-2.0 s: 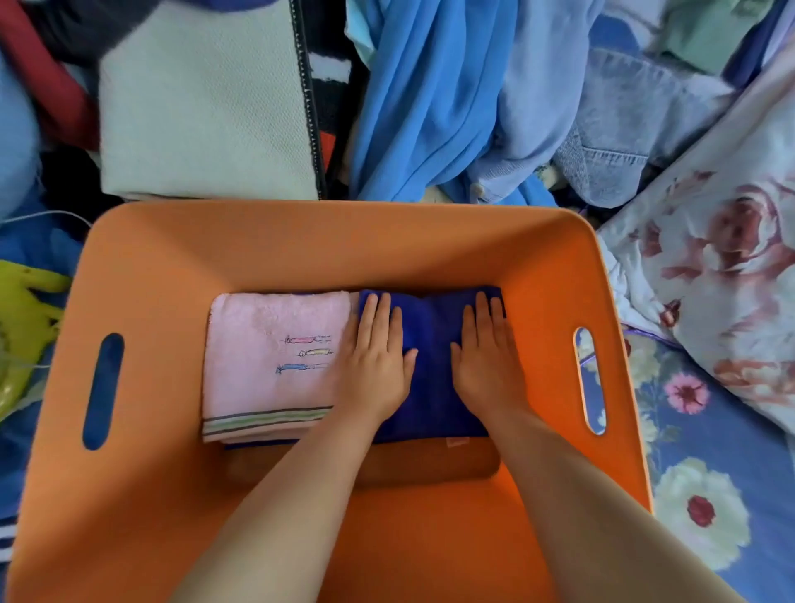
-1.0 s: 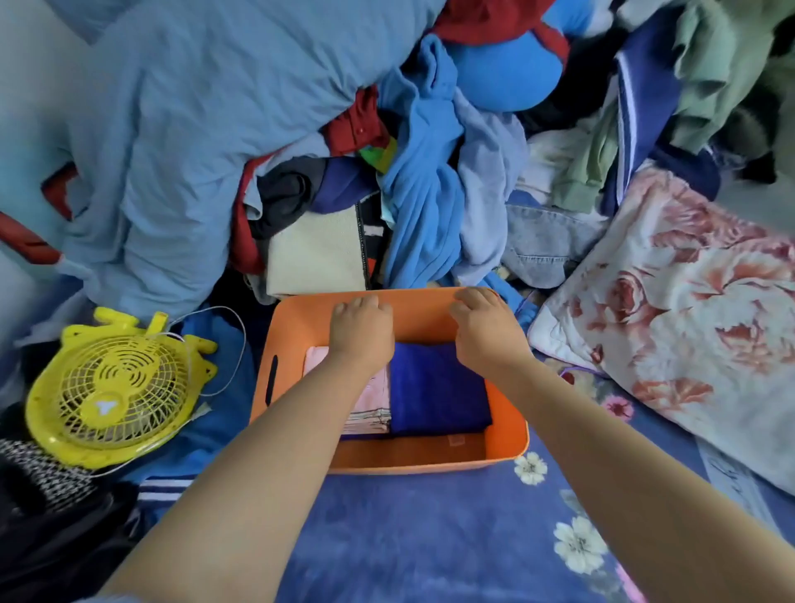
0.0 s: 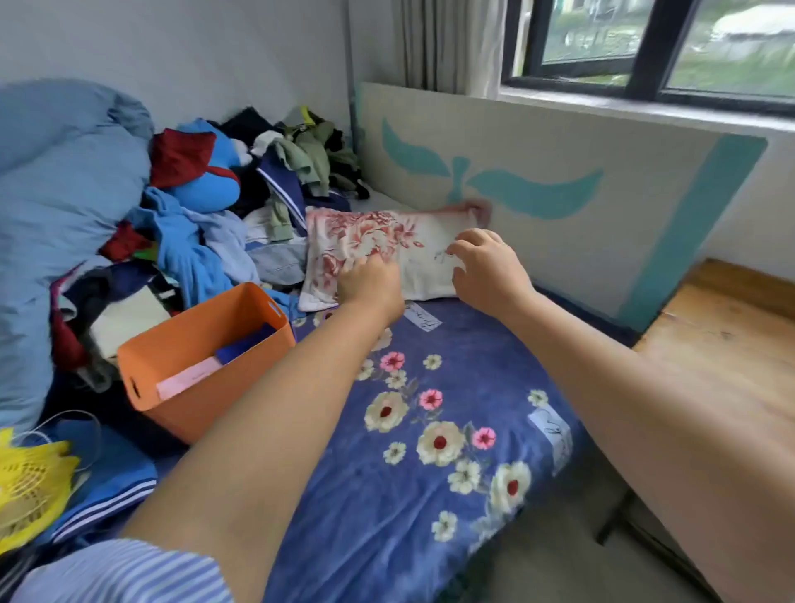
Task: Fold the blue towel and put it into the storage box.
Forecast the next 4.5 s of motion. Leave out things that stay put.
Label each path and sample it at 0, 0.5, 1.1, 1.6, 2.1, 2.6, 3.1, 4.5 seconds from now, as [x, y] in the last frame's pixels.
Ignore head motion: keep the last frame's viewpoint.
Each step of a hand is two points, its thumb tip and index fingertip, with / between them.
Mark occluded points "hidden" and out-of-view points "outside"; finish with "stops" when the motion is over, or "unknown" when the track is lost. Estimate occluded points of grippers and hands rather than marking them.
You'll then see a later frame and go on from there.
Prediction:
left hand: [386, 284]/[383, 271] outside outside outside outside outside outside outside
right hand: [462, 266]/[447, 247] outside unknown

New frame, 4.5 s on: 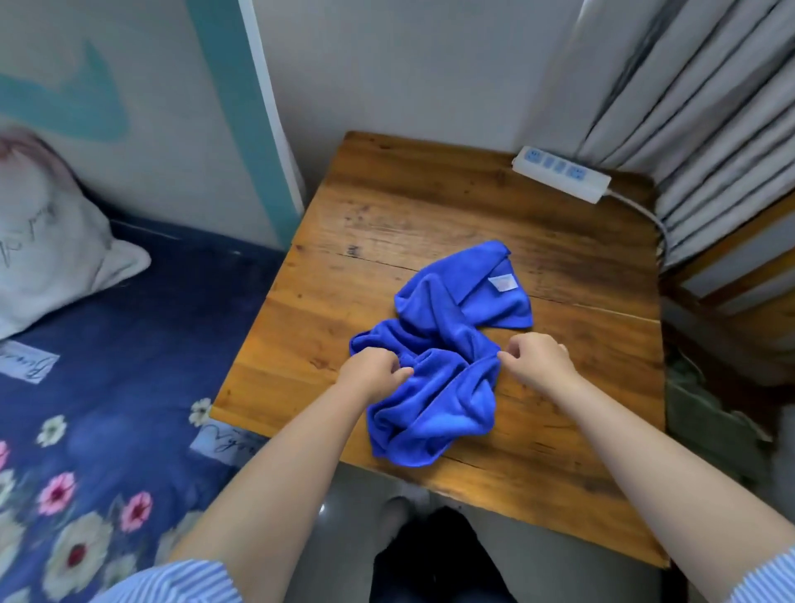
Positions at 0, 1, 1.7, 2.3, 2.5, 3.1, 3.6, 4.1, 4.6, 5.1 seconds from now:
bright blue towel: [441, 354] [429, 347] [441, 358] [432, 356] [434, 353] [444, 260] [463, 9] [422, 283] [417, 337] [421, 335]
left hand: [405, 368]/[386, 387] [319, 329]/[323, 335] [351, 375]/[340, 386] [344, 338]/[343, 347] [339, 341]/[339, 347] [359, 142]/[363, 135] outside [308, 322]/[302, 319] [298, 357]/[299, 358] [363, 262]/[364, 267]
right hand: [501, 348]/[507, 358] [472, 277]/[468, 288] [539, 365]/[538, 369] [529, 368]/[530, 371] [544, 359]/[560, 361] [578, 145]/[575, 148] outside [531, 358]/[525, 358] [506, 399]/[518, 410] [509, 278]/[508, 282]

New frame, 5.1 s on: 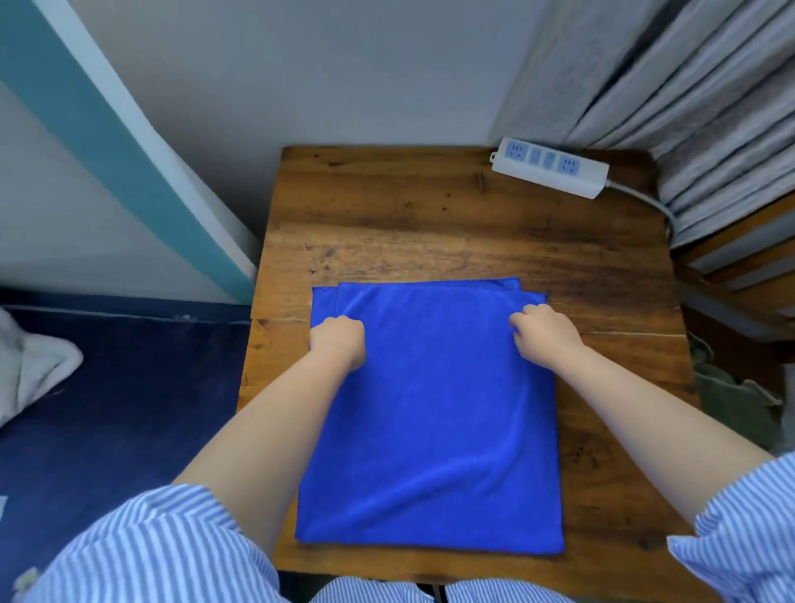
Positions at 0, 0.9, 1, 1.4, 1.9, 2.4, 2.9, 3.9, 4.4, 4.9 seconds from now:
bright blue towel: [432, 413] [436, 396] [437, 392] [436, 398] [422, 384] [423, 383] [427, 383] [469, 330] [523, 207] [463, 265]
left hand: [345, 339]/[346, 339] [384, 295]/[391, 278] [386, 292]/[391, 283] [344, 294]/[342, 298] [318, 290]/[313, 295] [335, 304]/[330, 308] [329, 296]/[319, 299] [262, 173]/[248, 179] [176, 25]/[183, 46] [200, 112]/[223, 115]
right hand: [518, 325]/[516, 324] [531, 307]/[512, 311] [533, 313]/[516, 314] [543, 296]/[526, 297] [515, 282]/[506, 284] [506, 289]/[504, 294] [517, 287]/[513, 289] [743, 168]/[714, 142] outside [767, 91]/[729, 63]

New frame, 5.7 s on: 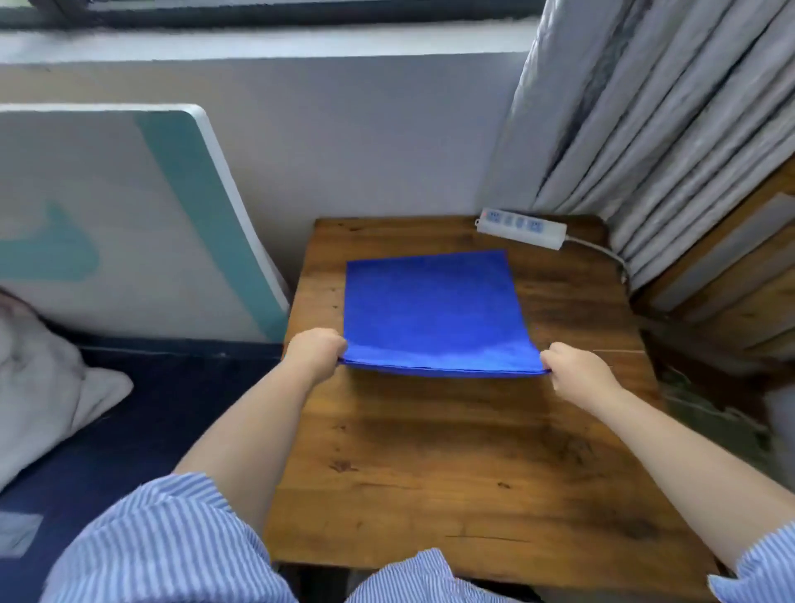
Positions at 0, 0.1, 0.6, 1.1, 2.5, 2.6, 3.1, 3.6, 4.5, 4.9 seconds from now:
bright blue towel: [435, 315] [439, 344] [436, 390] [438, 387] [438, 386] [438, 387] [438, 396] [436, 433] [435, 443] [437, 441]
left hand: [330, 353]/[333, 354] [330, 387]/[334, 387] [330, 486]/[339, 476] [367, 390]/[365, 386] [367, 305]/[373, 287] [363, 303]/[370, 288] [345, 310]/[346, 310] [306, 430]/[309, 426] [314, 500]/[325, 486] [392, 413]/[390, 385]
right hand: [557, 370]/[547, 372] [557, 405]/[546, 407] [548, 494]/[538, 492] [509, 390]/[511, 386] [499, 303]/[493, 283] [502, 303]/[497, 288] [527, 310]/[518, 312] [555, 426]/[546, 422] [549, 526]/[542, 514] [418, 424]/[417, 392]

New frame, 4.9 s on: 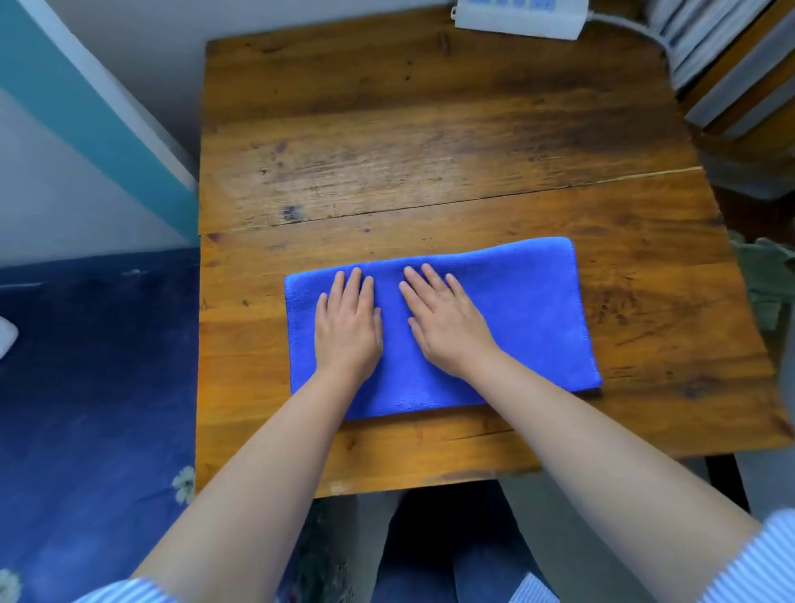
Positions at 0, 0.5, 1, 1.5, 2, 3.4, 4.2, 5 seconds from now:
bright blue towel: [441, 329] [441, 329] [441, 329] [441, 329] [442, 319] [553, 284] [527, 333] [517, 334]
left hand: [372, 303]/[362, 267] [335, 307]/[313, 274] [354, 363]/[316, 330] [370, 359]/[341, 318] [456, 306]/[443, 263] [505, 185]/[524, 184] [405, 381]/[423, 370] [492, 245]/[483, 241]
right hand: [410, 311]/[401, 270] [515, 262]/[526, 224] [487, 364]/[494, 331] [566, 370]/[578, 338] [573, 359]/[576, 363] [645, 229]/[639, 210] [602, 422]/[577, 418] [545, 305]/[554, 265]

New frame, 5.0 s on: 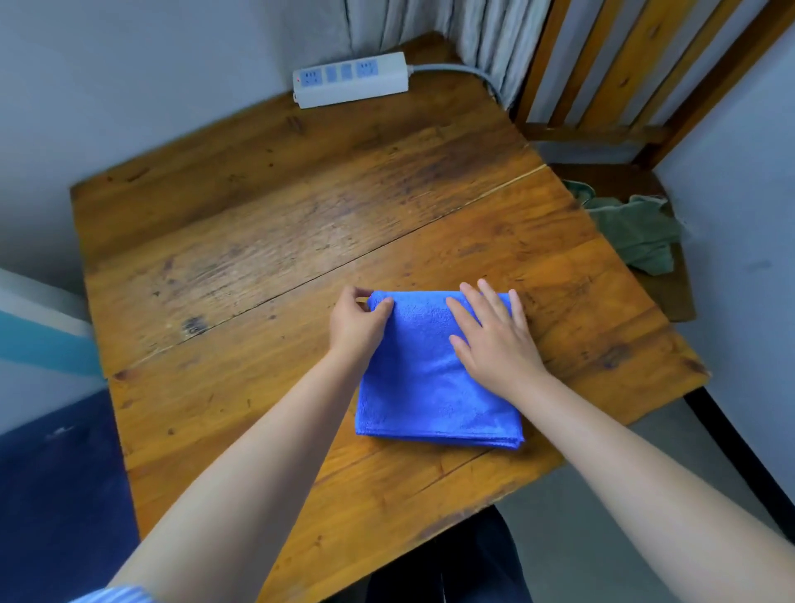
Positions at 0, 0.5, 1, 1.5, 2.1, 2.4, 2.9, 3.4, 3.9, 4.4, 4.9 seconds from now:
bright blue towel: [437, 369] [441, 367] [439, 367] [435, 370] [227, 416] outside hidden hidden hidden outside outside
left hand: [387, 295]/[378, 294] [382, 305]/[360, 283] [407, 339]/[387, 298] [394, 309]/[391, 286] [137, 484]/[135, 459] outside unknown
right hand: [453, 333]/[449, 293] [460, 350]/[466, 308] [456, 356]/[465, 315] [480, 321]/[486, 275] [270, 342]/[243, 333] outside unknown

